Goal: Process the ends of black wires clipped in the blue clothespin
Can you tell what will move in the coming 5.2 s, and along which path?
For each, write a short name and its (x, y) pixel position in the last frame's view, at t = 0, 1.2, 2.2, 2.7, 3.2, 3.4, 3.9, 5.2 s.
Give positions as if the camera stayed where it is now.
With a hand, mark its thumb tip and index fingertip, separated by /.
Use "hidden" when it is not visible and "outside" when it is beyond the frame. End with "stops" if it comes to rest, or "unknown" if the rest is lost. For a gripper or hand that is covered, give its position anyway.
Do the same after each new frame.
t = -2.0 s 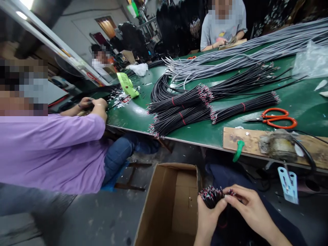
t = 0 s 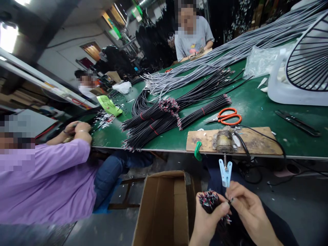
bundle of black wires: (211, 203) (206, 199) (213, 209) (215, 208) (214, 208) (215, 208) (212, 207) (206, 198)
left hand: (226, 203)/(222, 205) (226, 196)/(226, 200) (228, 201)/(228, 212) (234, 203)/(232, 209) (232, 203)/(231, 208) (234, 204)/(232, 209) (229, 200)/(227, 206) (227, 196)/(225, 197)
right hand: (231, 198)/(232, 205) (239, 174)/(229, 176) (238, 202)/(236, 207) (239, 199)/(237, 204) (241, 201)/(235, 197) (241, 200)/(234, 192) (236, 198)/(235, 186) (229, 163)/(217, 166)

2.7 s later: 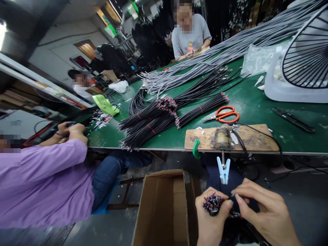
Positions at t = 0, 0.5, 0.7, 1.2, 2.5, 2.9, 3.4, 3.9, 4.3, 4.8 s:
bundle of black wires: (213, 205) (212, 204) (213, 205) (211, 204) (204, 195) (206, 191) (215, 199) (212, 202) (212, 203) (205, 200)
left hand: (232, 199)/(231, 205) (230, 199)/(229, 205) (232, 200)/(230, 205) (227, 197)/(226, 202) (225, 193)/(223, 193) (226, 188)/(225, 189) (228, 198)/(218, 194) (223, 198)/(220, 201) (224, 198)/(219, 199) (227, 198)/(225, 198)
right hand: (237, 195)/(235, 200) (239, 197)/(232, 193) (238, 196)/(232, 188) (234, 194)/(233, 182) (227, 160)/(215, 163) (231, 158)/(216, 168) (225, 192)/(222, 194) (231, 190)/(232, 201) (232, 193)/(230, 200) (227, 162)/(220, 171)

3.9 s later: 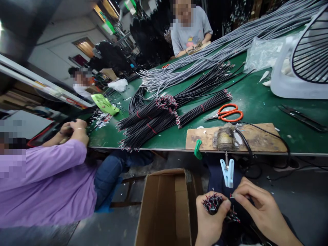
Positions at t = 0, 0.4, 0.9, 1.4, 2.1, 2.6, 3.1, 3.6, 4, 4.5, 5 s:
bundle of black wires: (215, 205) (216, 206) (208, 205) (209, 193) (217, 202) (218, 203) (214, 203) (214, 200) (211, 199) (210, 199) (214, 208)
left hand: (227, 200)/(223, 203) (227, 201)/(222, 201) (231, 202)/(229, 202) (226, 191)/(228, 194) (234, 202)/(222, 199) (230, 202)/(221, 196) (229, 201)/(218, 201) (227, 194)/(223, 198) (227, 193)/(223, 197) (227, 193)/(223, 199) (240, 223)/(238, 223)
right hand: (235, 192)/(237, 204) (237, 196)/(234, 203) (231, 164)/(224, 173) (238, 162)/(226, 172) (234, 190)/(234, 198) (234, 195)/(231, 199) (232, 198)/(229, 194) (233, 193)/(231, 199) (232, 190)/(233, 200) (230, 193)/(228, 194) (242, 222)/(241, 226)

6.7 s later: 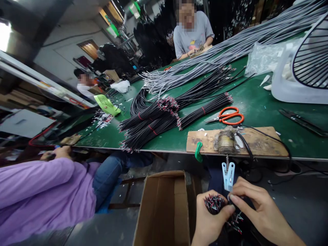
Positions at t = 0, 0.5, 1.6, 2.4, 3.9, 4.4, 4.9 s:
bundle of black wires: (216, 205) (216, 206) (207, 200) (218, 205) (214, 206) (215, 207) (210, 204)
left hand: (231, 206)/(222, 204) (232, 208)/(222, 207) (230, 197)/(227, 198) (229, 207)/(224, 201) (232, 207)/(223, 207) (232, 204)/(224, 207) (230, 206)/(227, 208)
right hand: (230, 198)/(232, 206) (230, 199)/(229, 207) (228, 164)/(222, 176) (227, 201)/(227, 205) (231, 199)/(229, 204) (229, 199)/(228, 202) (230, 200)/(231, 208)

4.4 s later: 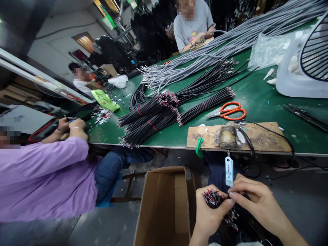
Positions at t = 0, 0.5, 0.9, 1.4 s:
bundle of black wires: (215, 201) (211, 199) (206, 203) (212, 194)
left hand: (233, 199)/(225, 201) (231, 200)/(227, 203) (230, 203)/(225, 202) (231, 191)/(230, 192)
right hand: (229, 193)/(229, 197) (231, 194)/(232, 202) (228, 164)/(222, 172) (233, 162)/(222, 172)

